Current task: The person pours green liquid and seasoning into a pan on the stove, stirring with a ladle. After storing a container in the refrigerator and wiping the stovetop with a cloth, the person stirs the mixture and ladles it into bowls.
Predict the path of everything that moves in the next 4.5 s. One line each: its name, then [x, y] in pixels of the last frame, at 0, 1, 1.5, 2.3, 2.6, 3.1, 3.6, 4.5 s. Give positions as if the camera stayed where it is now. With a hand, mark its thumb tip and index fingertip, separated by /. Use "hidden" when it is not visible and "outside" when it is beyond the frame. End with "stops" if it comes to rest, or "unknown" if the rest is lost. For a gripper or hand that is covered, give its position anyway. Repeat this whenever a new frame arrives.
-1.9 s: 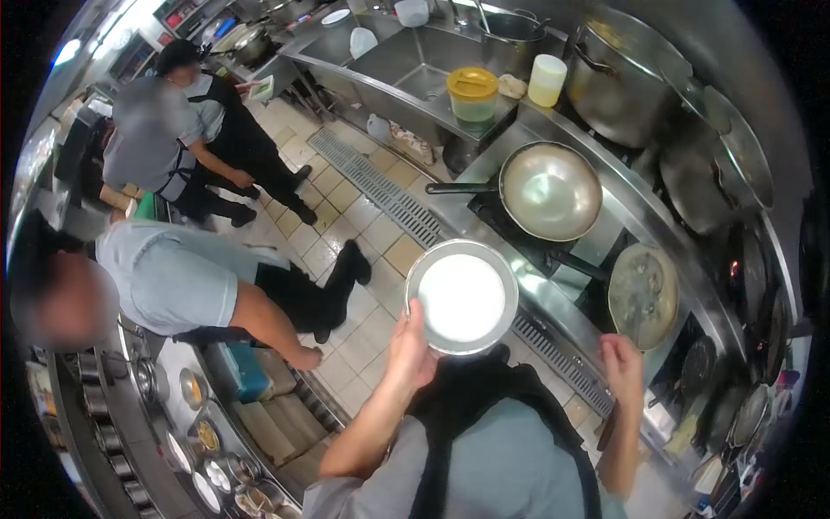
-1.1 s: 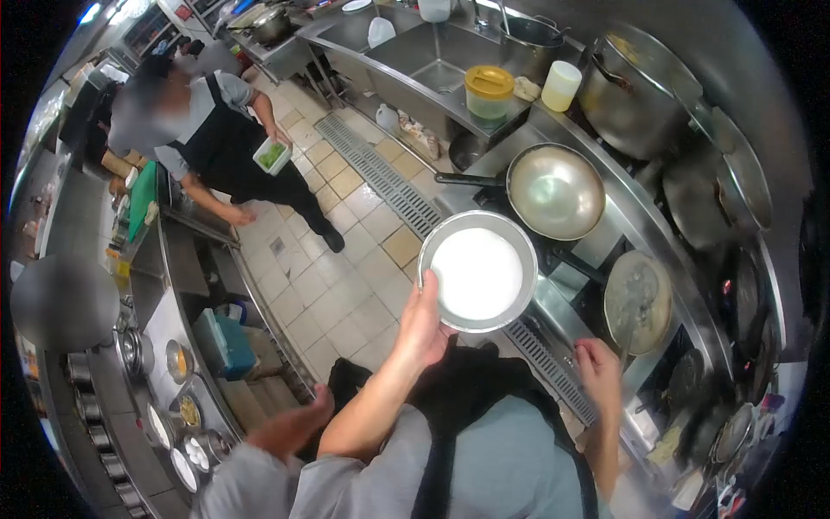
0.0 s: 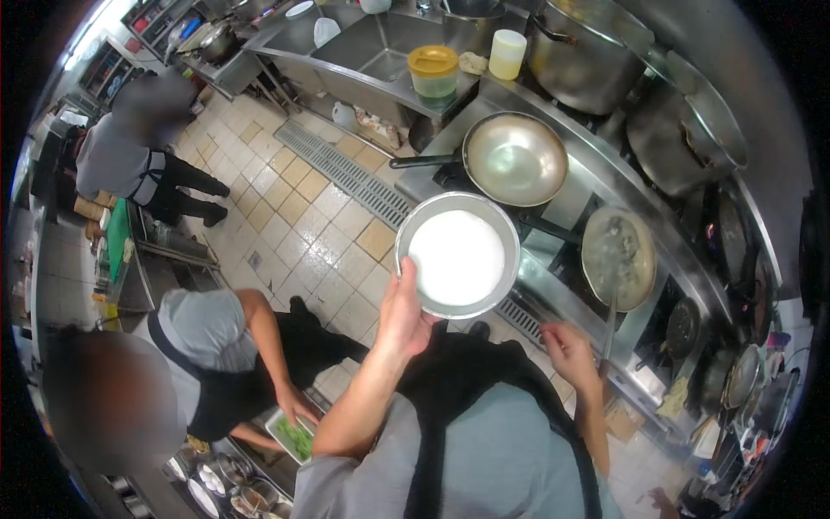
metal bowl of white liquid: [458, 254] [328, 314] [301, 414] outside hidden hidden hidden outside
left hand: [403, 258]/[425, 253] [294, 350]/[304, 335] [292, 445]/[299, 432] outside outside [292, 397]/[295, 396] [348, 74]/[347, 70] [451, 57]/[458, 55]
right hand: [547, 335]/[546, 330] [505, 336]/[501, 335] [442, 329]/[442, 327] [357, 383]/[361, 377] [356, 384]/[361, 380] [379, 324]/[379, 321] [434, 201]/[433, 197] [421, 163]/[424, 166]

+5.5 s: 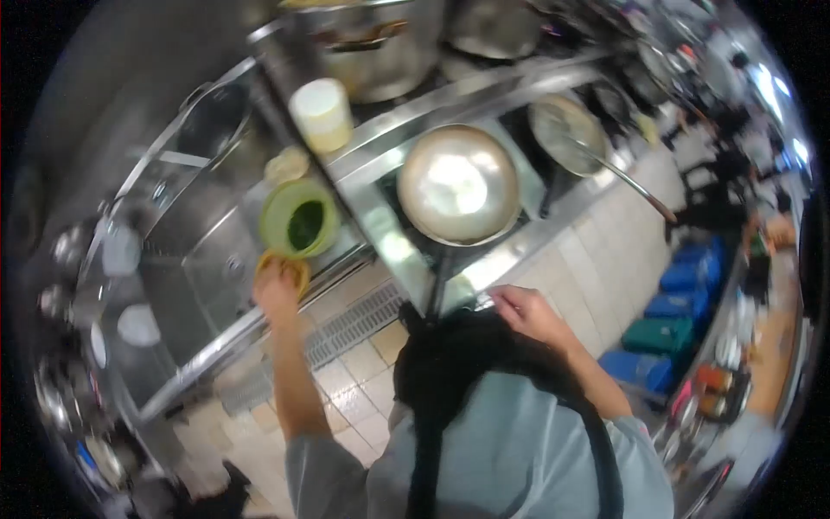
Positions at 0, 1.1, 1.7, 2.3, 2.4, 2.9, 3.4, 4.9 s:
translucent green plastic container: [300, 219] [300, 219] [341, 191] [476, 196] [485, 194] [503, 199] [478, 149] [485, 114]
yellow plastic lid: [281, 275] hidden hidden [320, 259] stops

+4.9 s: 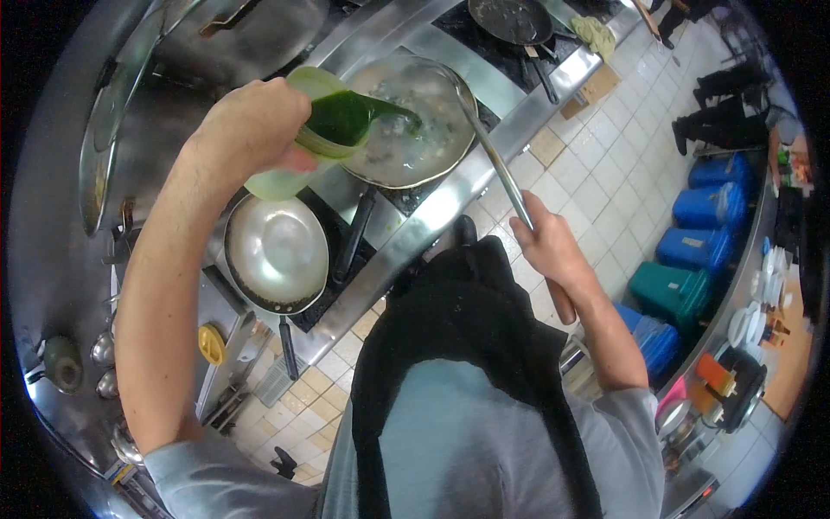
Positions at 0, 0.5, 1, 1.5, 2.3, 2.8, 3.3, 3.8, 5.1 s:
translucent green plastic container: [309, 130] [297, 103] [251, 166] [245, 227] [252, 243] [246, 274] [251, 282] [247, 210] [289, 131]
metal ladle with wooden handle: [498, 166] [443, 196] [476, 164] [452, 177] [474, 201] [462, 148] [466, 177] [454, 191] [464, 195]
left hand: [300, 163]/[278, 134] [266, 158]/[240, 134] [234, 245]/[198, 236] [237, 295]/[201, 296] [245, 306]/[212, 306] [245, 337]/[213, 336] [249, 345]/[219, 345] [239, 283]/[207, 278] [279, 183]/[256, 158]
right hand: [517, 221]/[522, 196] [455, 234]/[448, 231] [487, 218]/[488, 195] [476, 227]/[473, 191] [520, 275]/[518, 238] [498, 205]/[493, 172] [476, 208]/[473, 203] [471, 249]/[466, 231] [481, 258]/[472, 240]

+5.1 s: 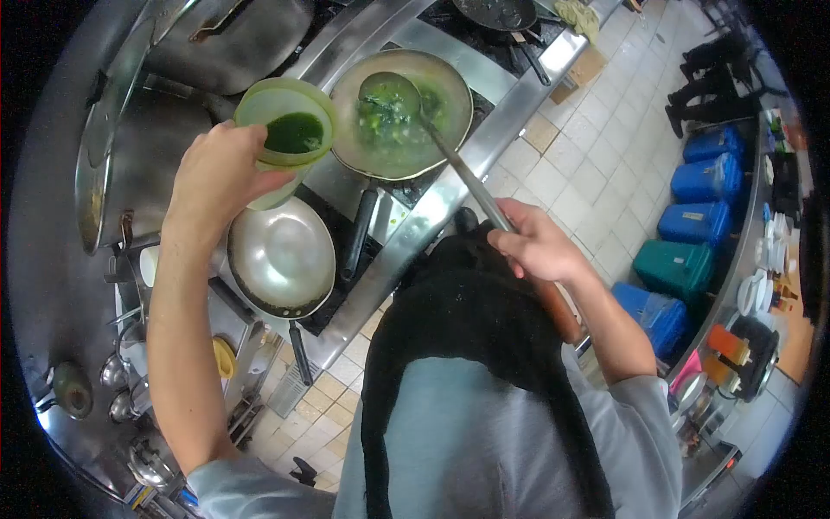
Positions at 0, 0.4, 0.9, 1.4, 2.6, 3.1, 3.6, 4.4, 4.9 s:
translucent green plastic container: [284, 131] [309, 118] [303, 103] [232, 156] [210, 191] [199, 198] [196, 239] [233, 197] [307, 124]
metal ladle with wooden handle: [467, 178] [498, 154] [496, 155] [436, 171] [428, 197] [484, 154] [480, 170] [491, 159] [512, 148]
left hand: [280, 176]/[254, 154] [300, 158]/[279, 131] [306, 145]/[277, 121] [247, 198]/[207, 198] [229, 227]/[191, 229] [218, 246]/[184, 246] [216, 297]/[185, 300] [245, 252]/[213, 240] [299, 180]/[270, 151]
right hand: [491, 238]/[480, 222] [517, 213]/[511, 181] [517, 209]/[516, 184] [466, 209]/[450, 201] [471, 241]/[455, 233] [506, 208]/[502, 182] [507, 222]/[505, 207] [516, 230]/[510, 203] [539, 217]/[535, 182]

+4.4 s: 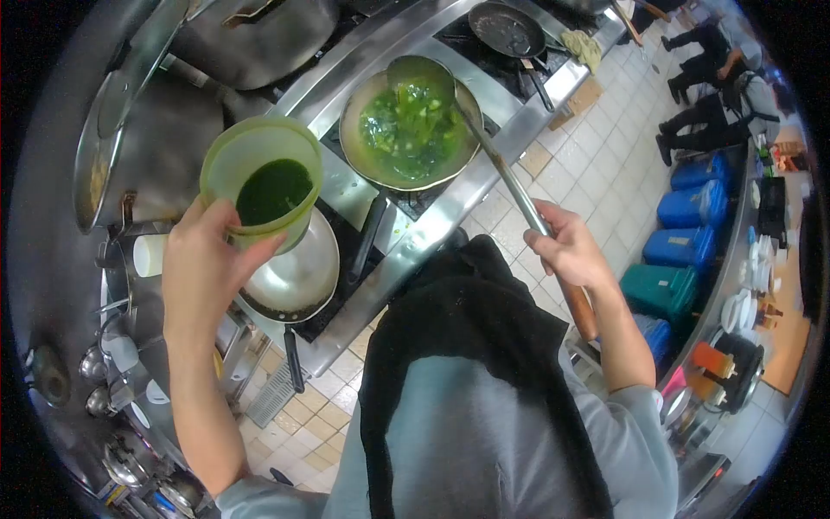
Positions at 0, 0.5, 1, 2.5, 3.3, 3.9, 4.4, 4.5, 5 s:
translucent green plastic container: [262, 182] [348, 120] [387, 106] [236, 332] [236, 340] [240, 334] [245, 349] [244, 350] [236, 313]
metal ladle with wooden handle: [506, 174] [526, 165] [534, 165] [491, 148] [435, 201] [498, 149] [479, 190] [476, 199] [455, 205]
left hand: [268, 239]/[234, 223] [335, 173]/[308, 141] [377, 145]/[357, 113] [256, 372]/[235, 382] [258, 379]/[239, 387] [261, 377]/[241, 387] [266, 393]/[246, 400] [268, 393]/[247, 401] [258, 362]/[234, 372]
right hand: [527, 240]/[519, 216] [546, 229]/[542, 198] [556, 229]/[550, 199] [525, 197]/[524, 172] [469, 242]/[454, 235] [525, 203]/[523, 176] [507, 237]/[508, 233] [507, 246]/[502, 243] [492, 253]/[473, 243]

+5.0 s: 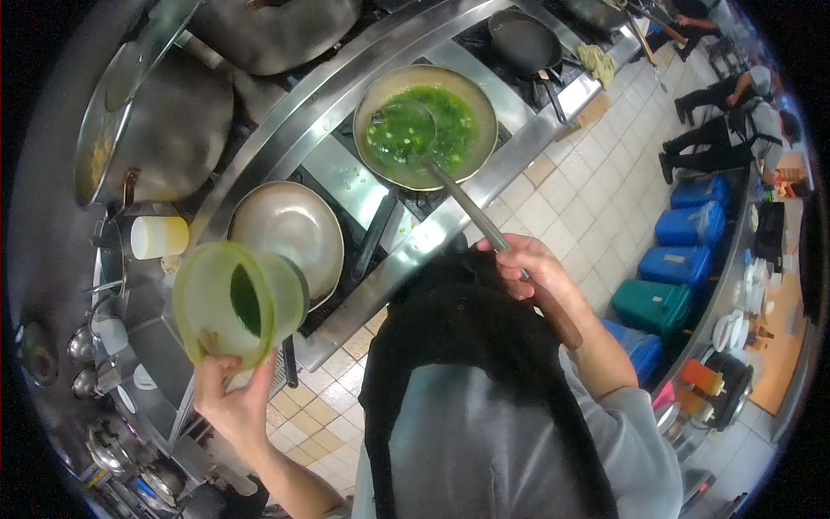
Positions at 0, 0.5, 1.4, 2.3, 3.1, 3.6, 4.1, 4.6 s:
translucent green plastic container: [239, 304] [304, 159] [385, 104] [242, 263] [174, 343] [167, 292] stops
yellow plastic lid: hidden hidden hidden hidden hidden hidden [199, 334] [152, 302]
metal ladle with wooden handle: [469, 208] [522, 172] [523, 173] [499, 166] [486, 171] stops
left hand: [259, 356]/[233, 365] [312, 220]/[273, 208] [385, 155]/[365, 120] [272, 323]/[238, 338] [206, 355]/[197, 371] [178, 298]/[178, 304] [204, 338]/[195, 337] [150, 306]/[145, 302]
right hand: [503, 259]/[483, 248] [548, 247]/[538, 223] [550, 240]/[546, 216] [531, 219]/[513, 204] [518, 201]/[513, 178] [411, 238]/[405, 229] [379, 259]/[374, 254] [336, 286]/[331, 281]

